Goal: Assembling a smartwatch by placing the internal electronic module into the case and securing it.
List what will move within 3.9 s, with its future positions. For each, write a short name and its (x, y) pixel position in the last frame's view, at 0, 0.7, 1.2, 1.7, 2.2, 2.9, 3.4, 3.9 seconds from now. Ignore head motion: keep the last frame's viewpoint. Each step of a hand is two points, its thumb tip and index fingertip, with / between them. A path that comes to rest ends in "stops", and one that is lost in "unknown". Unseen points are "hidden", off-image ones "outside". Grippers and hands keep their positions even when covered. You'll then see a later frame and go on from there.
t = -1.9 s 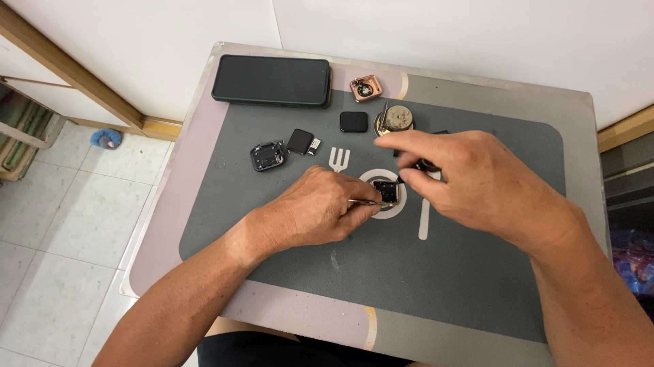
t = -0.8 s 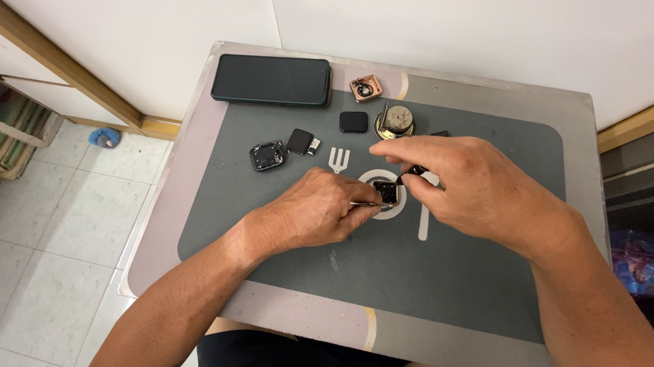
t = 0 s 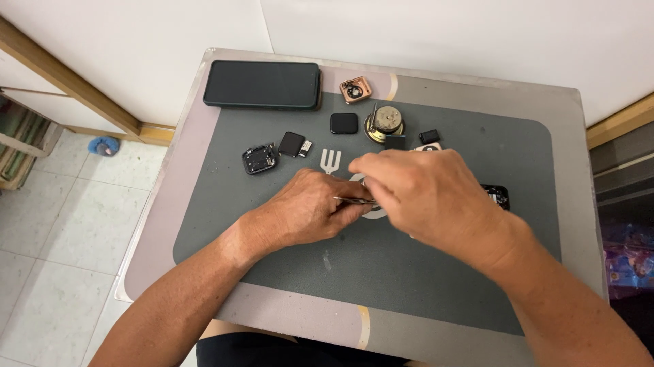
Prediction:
right hand: (376, 174)/(358, 169) (401, 162)/(367, 141) (405, 167)/(373, 132) (397, 170)/(367, 149) (392, 169)/(371, 151) (381, 173)/(365, 153) (383, 168)/(362, 139) (378, 170)/(356, 148)

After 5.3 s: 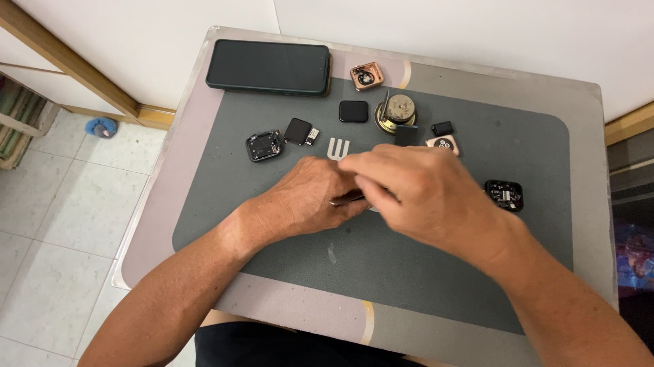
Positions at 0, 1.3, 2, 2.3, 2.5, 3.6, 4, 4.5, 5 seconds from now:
open smartwatch case with module: hidden (452, 194) (452, 194) (452, 194) (454, 195) (384, 199) (381, 195) stops
metal tweezers: (345, 200) (479, 271) (427, 256) hidden hidden hidden (355, 200) stops
black precision screwdriver: hidden (554, 189) (544, 169) (548, 169) (557, 169) (465, 166) (510, 141) (489, 157) (446, 182)
left hand: (368, 200)/(352, 197) (450, 280)/(450, 245) (389, 268)/(398, 270) (405, 203)/(413, 203) (443, 202)/(459, 194) (372, 210)/(395, 181) (377, 209)/(390, 178) (376, 208)/(383, 180) (378, 207)/(381, 181)
right hand: (365, 170)/(344, 165) (528, 157)/(512, 134) (519, 146)/(527, 122) (525, 159)/(525, 144) (525, 171)/(531, 145) (445, 157)/(462, 124) (508, 122)/(552, 83) (480, 142)/(519, 102) (428, 167)/(456, 139)

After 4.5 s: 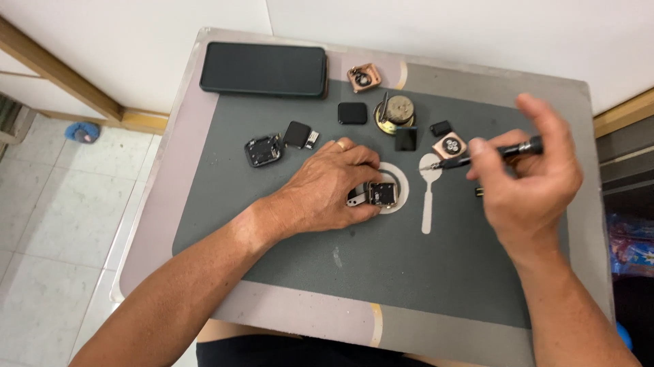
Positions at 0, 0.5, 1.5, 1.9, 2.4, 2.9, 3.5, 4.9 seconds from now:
black precision screwdriver: (488, 155) (448, 180) (412, 162) (415, 156) (392, 155) (410, 162) (411, 161) (416, 156)
right hand: (479, 140)/(518, 100) (429, 166)/(457, 139) (404, 155)/(395, 153) (416, 164)/(385, 141) (393, 150)/(378, 157) (411, 162)/(385, 166) (413, 168)/(366, 138) (398, 148)/(400, 146)

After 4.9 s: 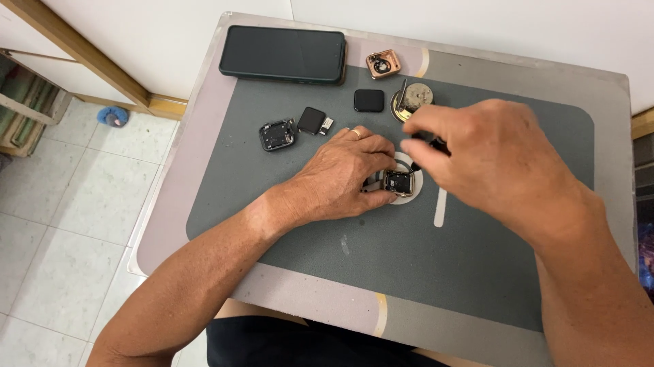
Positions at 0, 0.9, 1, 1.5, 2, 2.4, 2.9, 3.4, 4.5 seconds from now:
right hand: (415, 137)/(418, 135) (435, 152)/(413, 132) (422, 139)/(435, 150) (440, 150)/(405, 126) (419, 144)/(406, 142) (401, 142)/(402, 123) (421, 156)/(383, 105) (436, 151)/(411, 155) (425, 140)/(398, 115)

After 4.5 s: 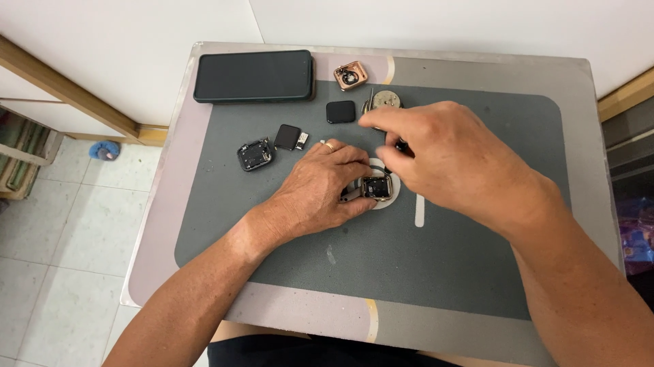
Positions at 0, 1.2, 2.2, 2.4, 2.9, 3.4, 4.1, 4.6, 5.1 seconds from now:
right hand: (392, 146)/(363, 126) (380, 158)/(356, 125) (400, 151)/(361, 127) (399, 152)/(361, 129) (403, 163)/(356, 131) (397, 151)/(360, 125) (393, 150)/(362, 127) (393, 150)/(363, 124) (396, 142)/(374, 122)

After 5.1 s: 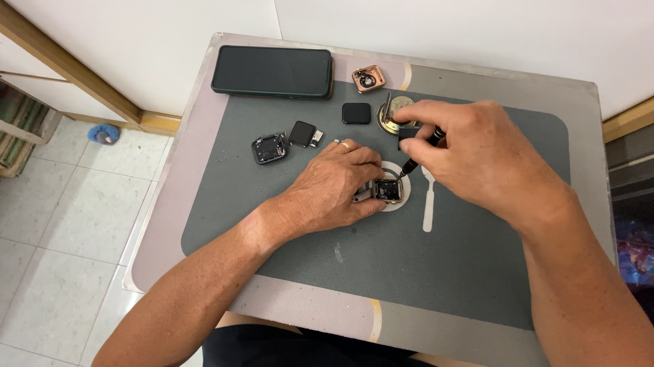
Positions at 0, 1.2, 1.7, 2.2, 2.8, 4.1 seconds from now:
black precision screwdriver: (424, 149) (421, 154) (420, 154) (432, 144) (472, 88) (469, 92)
left hand: (383, 207)/(383, 178) (383, 206)/(384, 176) (383, 207)/(382, 177) (382, 207)/(381, 176) (372, 184)/(367, 160) (415, 113)/(410, 94)
right hand: (416, 144)/(394, 123) (421, 156)/(382, 130) (411, 161)/(381, 126) (424, 149)/(395, 114) (463, 90)/(451, 46) (462, 92)/(447, 52)

